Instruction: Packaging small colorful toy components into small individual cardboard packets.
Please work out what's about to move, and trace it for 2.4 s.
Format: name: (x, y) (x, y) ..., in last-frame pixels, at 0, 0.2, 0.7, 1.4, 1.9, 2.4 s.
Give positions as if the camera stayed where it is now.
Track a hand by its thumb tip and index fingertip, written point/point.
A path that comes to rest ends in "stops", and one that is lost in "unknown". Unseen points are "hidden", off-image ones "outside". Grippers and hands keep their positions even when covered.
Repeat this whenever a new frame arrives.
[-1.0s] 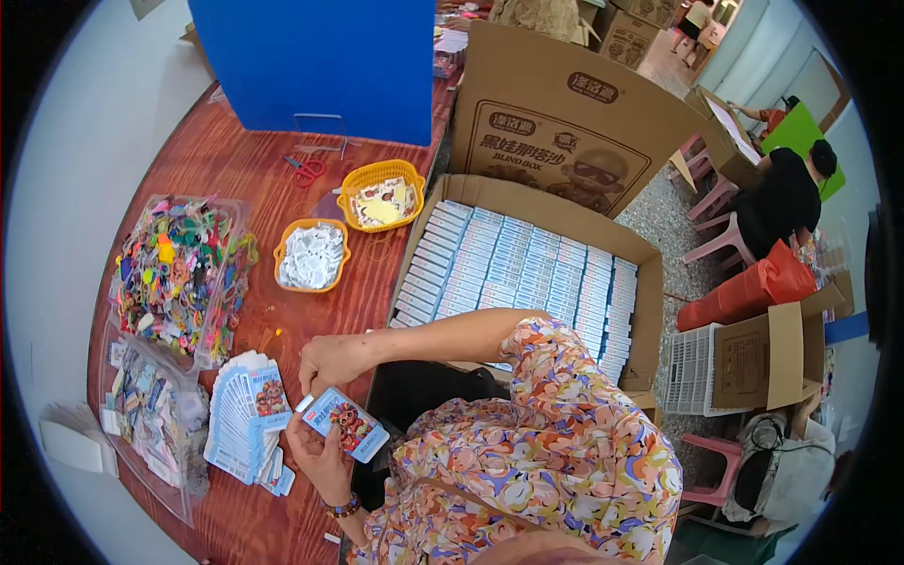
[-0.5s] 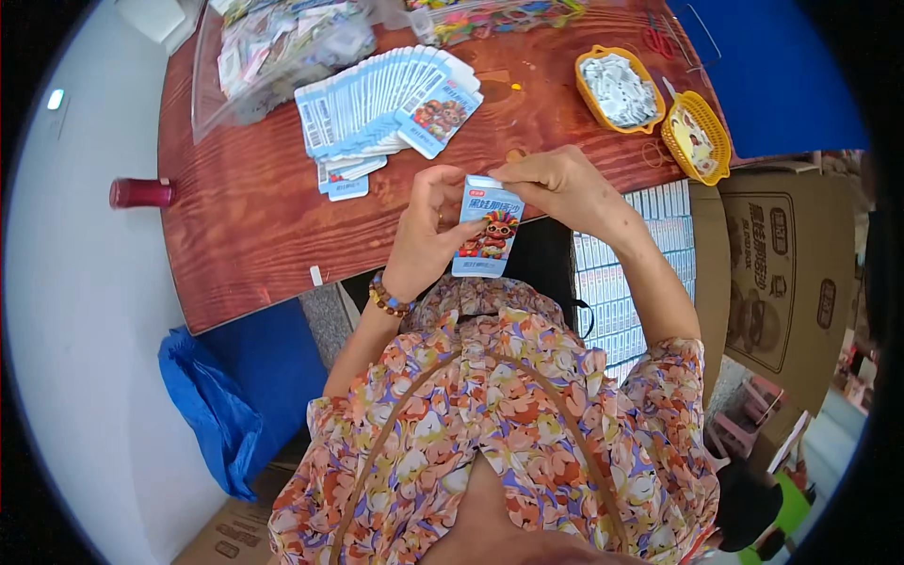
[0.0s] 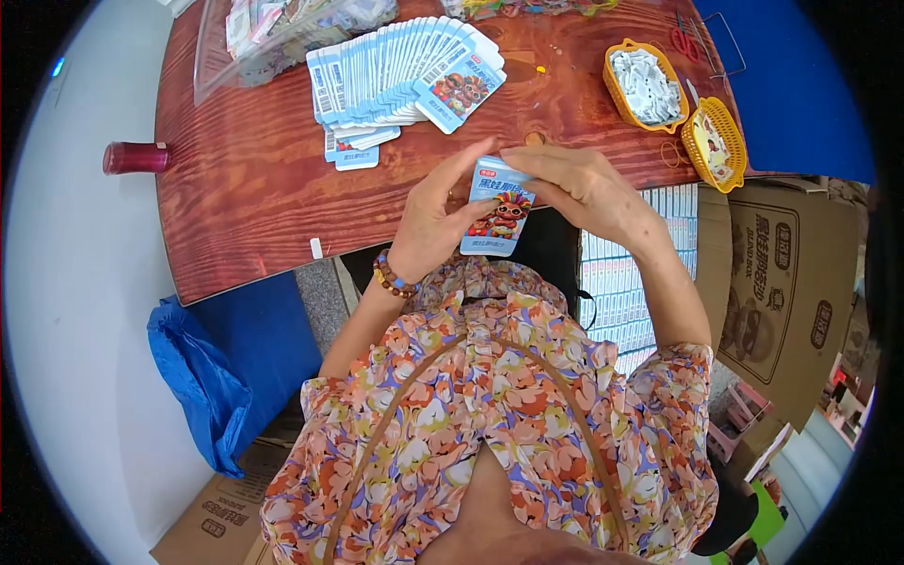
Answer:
light blue cardboard packet with cartoon print: (497, 208) (495, 204) (492, 208) (475, 161) (329, 136) (318, 154)
left hand: (491, 204)/(485, 145) (486, 201)/(484, 148) (486, 202)/(481, 158) (438, 166)/(415, 123) (375, 146)/(317, 109) (361, 168)/(308, 132)
right hand: (534, 188)/(507, 158) (529, 180)/(504, 149) (522, 175)/(499, 156) (506, 123)/(494, 114) (359, 34)/(368, 35) outside

